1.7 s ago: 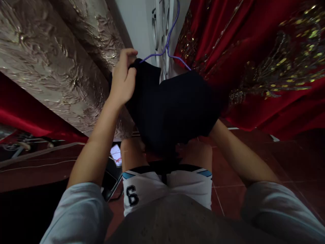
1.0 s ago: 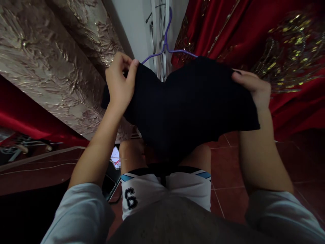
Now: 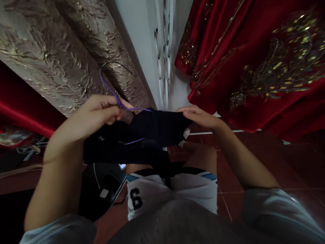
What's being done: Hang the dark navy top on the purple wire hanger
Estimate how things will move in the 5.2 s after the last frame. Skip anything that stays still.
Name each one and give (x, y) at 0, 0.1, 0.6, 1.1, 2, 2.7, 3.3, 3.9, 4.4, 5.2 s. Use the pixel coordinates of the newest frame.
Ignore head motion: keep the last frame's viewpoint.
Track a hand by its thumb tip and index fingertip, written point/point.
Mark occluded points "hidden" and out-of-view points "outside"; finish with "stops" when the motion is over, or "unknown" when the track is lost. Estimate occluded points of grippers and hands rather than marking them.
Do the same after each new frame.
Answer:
dark navy top: (147, 134) (148, 134) (169, 107) (173, 107) (166, 101) (171, 97) (181, 102) (167, 147) (159, 125) (168, 114)
purple wire hanger: (122, 106) (125, 99) (156, 46) (160, 67) (160, 67) (160, 67) (160, 67) (160, 67) (160, 67) (165, 63)
left hand: (125, 108)/(130, 108) (127, 101)/(130, 97) (150, 117)/(157, 102) (163, 123)/(168, 121) (171, 134)/(173, 135) (170, 90)/(169, 92) (138, 114)/(142, 118) (168, 125)/(171, 123) (142, 136)/(140, 137) (142, 91)/(141, 86)
right hand: (181, 112)/(178, 117) (184, 104)/(185, 113) (235, 55)/(225, 71) (187, 116)/(190, 118) (173, 91)/(171, 105) (170, 96)/(171, 108) (164, 123)/(165, 131) (168, 137)/(168, 138) (166, 93)/(169, 100) (202, 96)/(204, 79)

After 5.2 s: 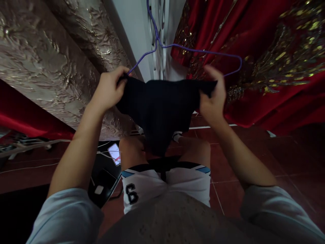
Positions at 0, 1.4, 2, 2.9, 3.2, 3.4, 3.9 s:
dark navy top: (162, 108) (166, 106) (148, 142) (170, 101) (169, 103) (168, 101) (166, 97)
purple wire hanger: (159, 47) (115, 59) (162, 98) (169, 42) stops
left hand: (134, 82)/(133, 77) (124, 63)/(124, 65) (149, 97)/(152, 86) (149, 129)/(144, 123) (152, 133)/(138, 122) (162, 137)/(162, 130) (163, 136)/(165, 134)
right hand: (199, 90)/(202, 70) (218, 61)/(184, 72) (170, 113)/(174, 89) (178, 110)/(196, 90) (168, 131)/(168, 134) (164, 133)/(165, 141) (167, 134)/(167, 135)

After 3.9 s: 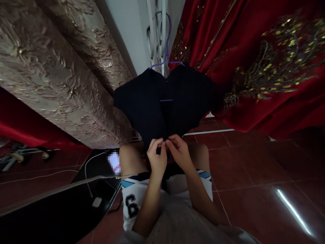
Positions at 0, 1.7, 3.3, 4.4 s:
dark navy top: (165, 105) (170, 105) (158, 125) (173, 113)
left hand: (163, 143)/(165, 141) (134, 112)/(134, 114) (125, 88)/(127, 87) (130, 88)/(131, 81)
right hand: (167, 141)/(168, 142) (162, 121)/(166, 126) (177, 105)/(177, 110) (234, 70)/(213, 78)

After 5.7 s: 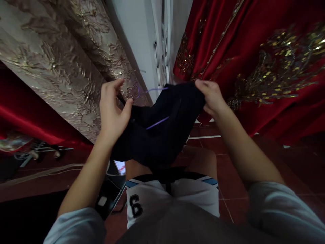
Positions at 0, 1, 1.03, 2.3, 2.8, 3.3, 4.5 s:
dark navy top: (160, 129) (172, 108) (171, 108) (169, 107) (176, 105) (182, 110) (164, 127)
purple wire hanger: (142, 94) (161, 71) stops
left hand: (135, 100)/(127, 84) (166, 137)/(170, 135) (166, 137)/(169, 136) (171, 127)/(167, 119) (130, 84)/(134, 84) (143, 122)/(144, 121) (138, 132)/(136, 137)
right hand: (195, 79)/(192, 87) (170, 138)/(169, 144) (171, 137)/(169, 144) (166, 91)/(164, 104) (163, 115)/(163, 122) (169, 134)/(167, 141) (177, 101)/(180, 107)

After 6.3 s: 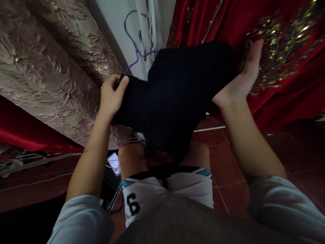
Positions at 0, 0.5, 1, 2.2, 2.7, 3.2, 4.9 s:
dark navy top: (173, 98) (160, 155) (152, 114) (161, 108) (163, 106) (162, 105) (172, 135)
purple wire hanger: (139, 56) (138, 106) (173, 68) (159, 64) stops
left hand: (128, 77)/(126, 86) (155, 102)/(156, 101) (121, 112)/(133, 109) (157, 144)/(155, 137) (161, 144)/(163, 141) (162, 142)/(165, 141) (168, 120)/(168, 119)
right hand: (255, 49)/(202, 63) (159, 127)/(155, 103) (181, 102)/(194, 79) (164, 138)/(165, 141) (164, 141)/(164, 144) (163, 127)/(163, 135) unknown

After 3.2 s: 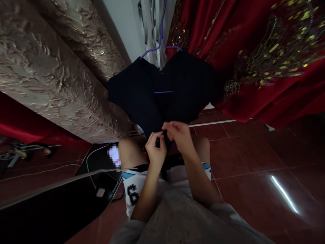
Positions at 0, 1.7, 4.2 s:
dark navy top: (164, 96) (173, 128) (171, 99)
left hand: (163, 136)/(166, 134) (170, 112)/(170, 111) (126, 71)/(122, 69)

